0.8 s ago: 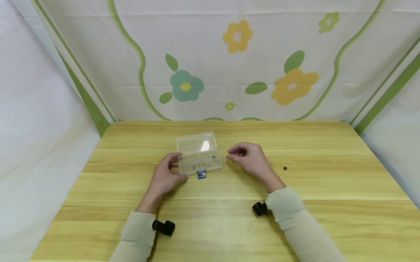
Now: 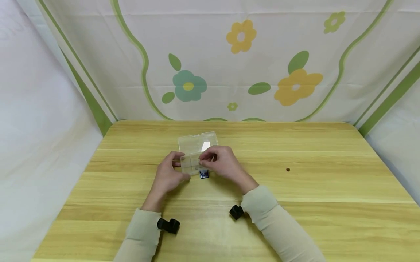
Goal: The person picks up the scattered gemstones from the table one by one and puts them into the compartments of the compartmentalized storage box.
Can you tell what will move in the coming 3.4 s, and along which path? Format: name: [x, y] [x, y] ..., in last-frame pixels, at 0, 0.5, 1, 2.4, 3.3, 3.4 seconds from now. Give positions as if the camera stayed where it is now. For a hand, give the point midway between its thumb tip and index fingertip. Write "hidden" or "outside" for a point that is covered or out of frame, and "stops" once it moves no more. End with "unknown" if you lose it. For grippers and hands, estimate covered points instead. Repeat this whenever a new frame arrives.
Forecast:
small pale gemstone: [199, 162] [189, 166] [187, 168] hidden hidden hidden
right hand: [199, 163] [188, 167] [186, 169] [215, 161] [240, 159] [242, 159]

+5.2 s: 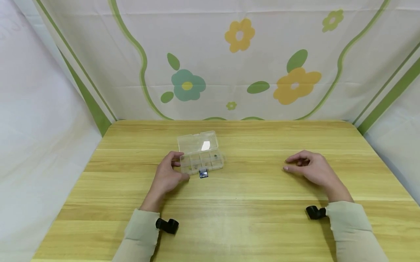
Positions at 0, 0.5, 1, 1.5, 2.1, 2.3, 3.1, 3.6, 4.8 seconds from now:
small dark red gemstone: [287, 167] [287, 166] [287, 161] [287, 160] [284, 159] [279, 159] [261, 157] [249, 155] [228, 152]
right hand: [287, 164] [288, 168] [289, 163] [289, 162] [285, 160] [280, 160] [262, 158] [250, 157] [228, 155]

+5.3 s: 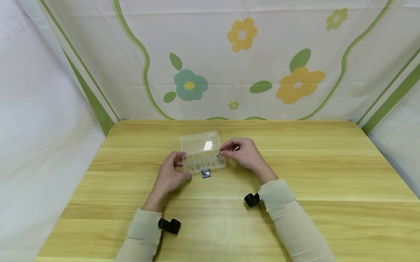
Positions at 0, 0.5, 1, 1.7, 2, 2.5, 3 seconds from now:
small dark red gemstone: [221, 151] [211, 150] [198, 154] [190, 159] stops
right hand: [221, 152] [210, 152] [198, 155] [188, 161] stops

